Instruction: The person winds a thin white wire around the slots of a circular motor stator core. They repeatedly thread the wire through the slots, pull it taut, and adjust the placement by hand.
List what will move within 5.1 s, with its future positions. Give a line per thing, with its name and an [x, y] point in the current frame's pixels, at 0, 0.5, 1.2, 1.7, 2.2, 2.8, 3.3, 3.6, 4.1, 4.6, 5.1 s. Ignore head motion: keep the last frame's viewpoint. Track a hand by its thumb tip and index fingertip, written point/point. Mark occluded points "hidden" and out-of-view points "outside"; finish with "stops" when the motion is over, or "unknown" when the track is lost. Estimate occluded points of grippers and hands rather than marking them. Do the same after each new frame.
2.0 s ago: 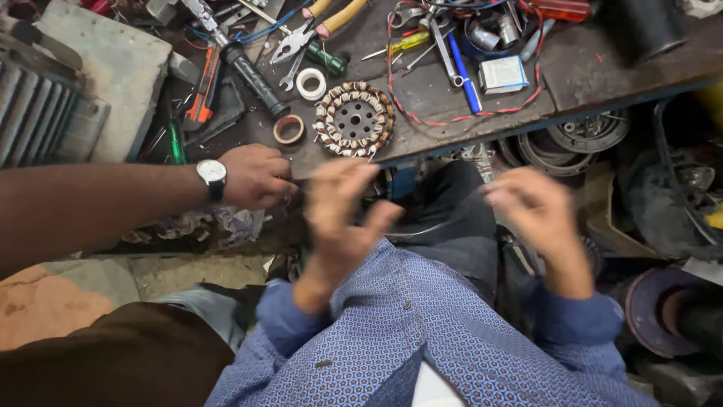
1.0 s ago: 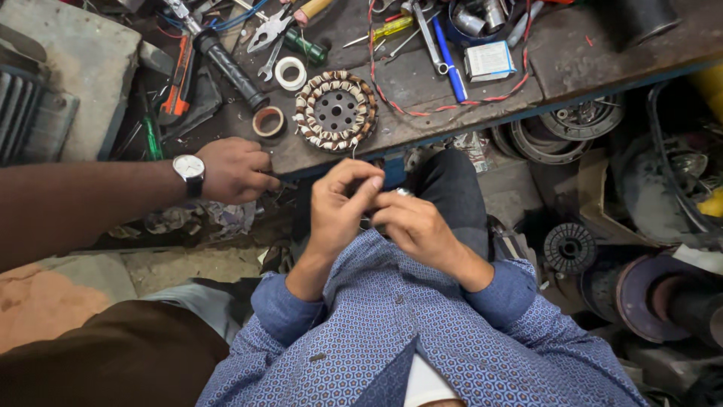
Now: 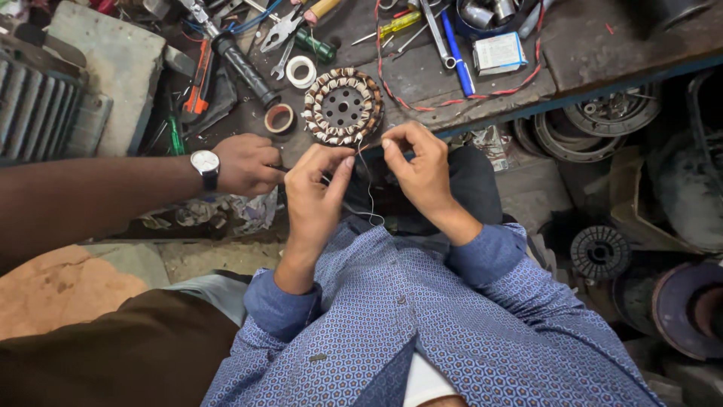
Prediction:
thin white wire: [369, 198] [366, 193] [372, 192] [374, 190] [373, 189] [370, 187] [369, 186] [377, 191] [394, 181] stops
left hand: [349, 160]/[348, 152] [344, 135]/[336, 111] [332, 116]/[335, 105] [352, 117]/[352, 109] [360, 121]/[362, 112] [346, 129]/[338, 131] [342, 136]/[346, 137] [375, 170]/[381, 164] [386, 184]/[393, 174] stops
right hand: [387, 141]/[389, 138] [370, 137]/[368, 136] [408, 156]/[405, 149] [404, 156]/[399, 152] [374, 149]/[370, 147] [464, 165]/[458, 168] [489, 192]/[481, 191] [430, 197]/[422, 196] [405, 193]/[404, 191] [400, 197]/[404, 197] [402, 181]/[400, 176]

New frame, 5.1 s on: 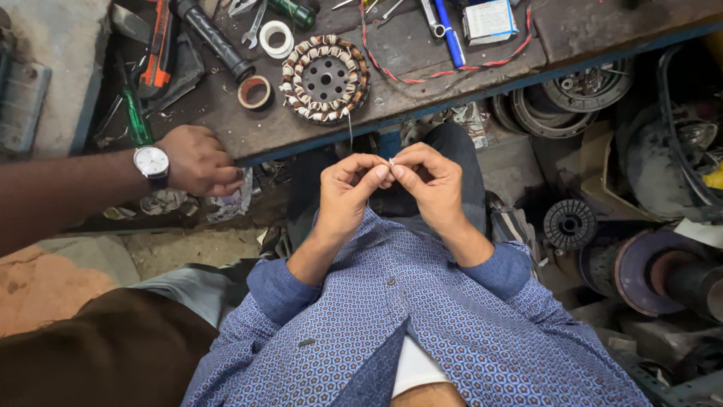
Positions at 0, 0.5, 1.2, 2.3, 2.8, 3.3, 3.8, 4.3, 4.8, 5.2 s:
thin white wire: [389, 165] [396, 158] [403, 162] [402, 161] [402, 163] [403, 167] [398, 166] [399, 166] [393, 165] [386, 159]
left hand: [381, 169]/[386, 164] [381, 162]/[381, 158] [404, 170]/[401, 165] [397, 171]/[397, 162] [398, 167]/[402, 164] [399, 169]/[401, 169] [395, 167]/[397, 172] [394, 171]/[396, 177] [388, 166]/[390, 172] [382, 163]/[386, 168]
right hand: [396, 168]/[394, 162] [425, 151]/[425, 151] [410, 167]/[413, 161] [409, 166]/[413, 152] [407, 168]/[408, 162] [405, 172]/[404, 152] [405, 172]/[402, 160] [407, 171]/[405, 161] [398, 167]/[402, 161] [396, 164]/[391, 152]

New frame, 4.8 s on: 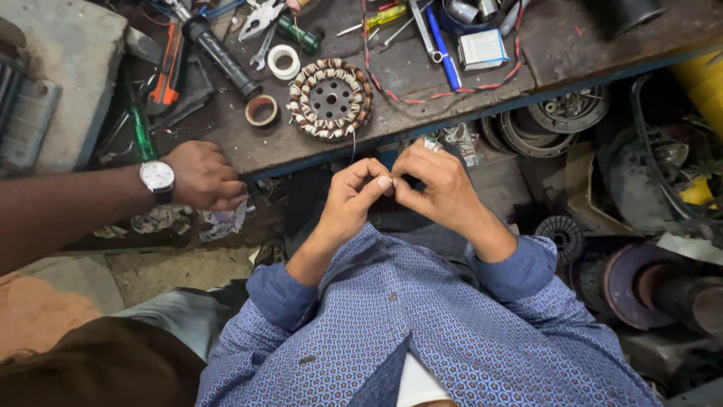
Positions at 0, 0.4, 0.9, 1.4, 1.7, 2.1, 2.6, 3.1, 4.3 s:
thin white wire: [391, 179] [384, 174] [382, 174] [380, 168] [384, 172] [381, 175] [389, 179] [376, 161] [380, 184]
left hand: [385, 180]/[387, 186] [380, 177]/[384, 182] [377, 172]/[375, 174] [378, 168]/[374, 167] [380, 174]/[383, 172] [366, 174]/[376, 164] [380, 186]/[383, 181] [378, 179]/[377, 176] [385, 189]/[386, 171]
right hand: [395, 181]/[399, 175] [393, 178]/[389, 167] [388, 178]/[393, 175] [387, 176]/[387, 161] [391, 169]/[391, 168] [400, 163]/[398, 161] [403, 165]/[401, 161] [400, 170]/[397, 159] [397, 180]/[394, 175]

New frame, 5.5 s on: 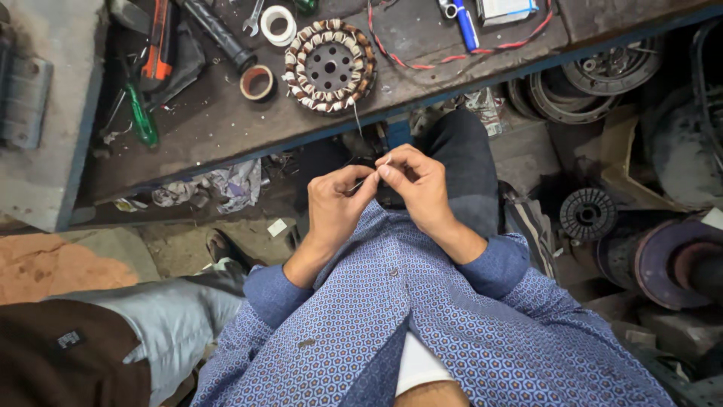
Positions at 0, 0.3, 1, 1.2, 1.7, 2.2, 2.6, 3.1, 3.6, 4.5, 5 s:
thin white wire: [378, 168] [373, 173] [364, 178] [371, 173] [367, 173] [382, 173] [376, 162] stops
left hand: [374, 174]/[372, 169] [369, 177]/[372, 168] [370, 176]/[371, 175] [374, 173]/[369, 180] [359, 176]/[351, 176] [381, 168]/[370, 164] [372, 173]/[367, 166] [374, 170]/[369, 166] [374, 173]/[368, 168] [372, 172]/[371, 169] [361, 168]/[366, 164]

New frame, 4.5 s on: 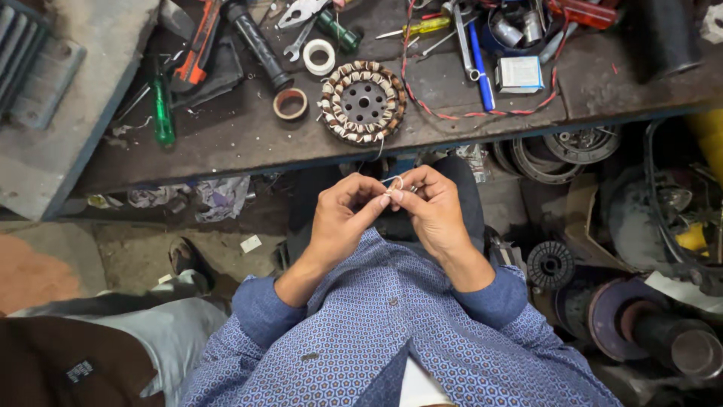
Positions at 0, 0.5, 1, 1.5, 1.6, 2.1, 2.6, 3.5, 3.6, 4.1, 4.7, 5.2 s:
thin white wire: [393, 184] [393, 185] [392, 190] [384, 193] [382, 193] [379, 195] [382, 177] [376, 169] [379, 162] [384, 209] [389, 208] [380, 209]
small silver coin: hidden hidden hidden hidden hidden hidden hidden hidden hidden [207, 198] [208, 131] [191, 117]
left hand: [386, 199]/[384, 196] [377, 193]/[381, 191] [377, 197]/[380, 200] [382, 207]/[378, 192] [383, 207]/[384, 198] [370, 201]/[366, 187] [391, 262]/[392, 246] [427, 247]/[428, 223] [427, 250]/[432, 221] [348, 239]/[343, 213] [235, 134]/[173, 120] [311, 180]/[292, 157]
right hand: [397, 191]/[402, 185] [394, 190]/[398, 191] [399, 193]/[403, 189] [394, 192]/[395, 188] [390, 193]/[390, 190] [384, 208]/[380, 195] [409, 228]/[409, 221] [443, 242]/[436, 232] [435, 243]/[430, 229] [425, 211]/[425, 200] [433, 210]/[432, 205] [408, 211]/[404, 202]

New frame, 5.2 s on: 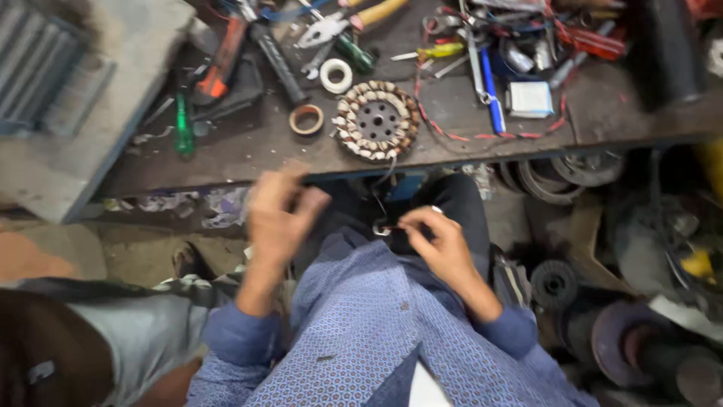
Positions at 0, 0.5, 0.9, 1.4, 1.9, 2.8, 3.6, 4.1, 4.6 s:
thin white wire: [382, 226] [387, 195] [394, 188] [394, 222] [420, 170] [413, 161] [402, 158] [402, 156] [379, 159]
left hand: [316, 195]/[298, 171] [389, 197]/[392, 188] [402, 208]/[398, 185] [394, 199]/[395, 192] [396, 194]/[390, 195] [392, 177]/[395, 185] [378, 235]/[379, 237] [371, 226]/[370, 222] [387, 174]/[380, 169]
right hand: [410, 229]/[407, 220] [404, 193]/[407, 184] [414, 184]/[415, 182] [408, 208]/[404, 200] [415, 162]/[416, 156] [404, 155]/[404, 151] [401, 134]/[401, 125] [396, 141]/[399, 133] [409, 165]/[415, 162]

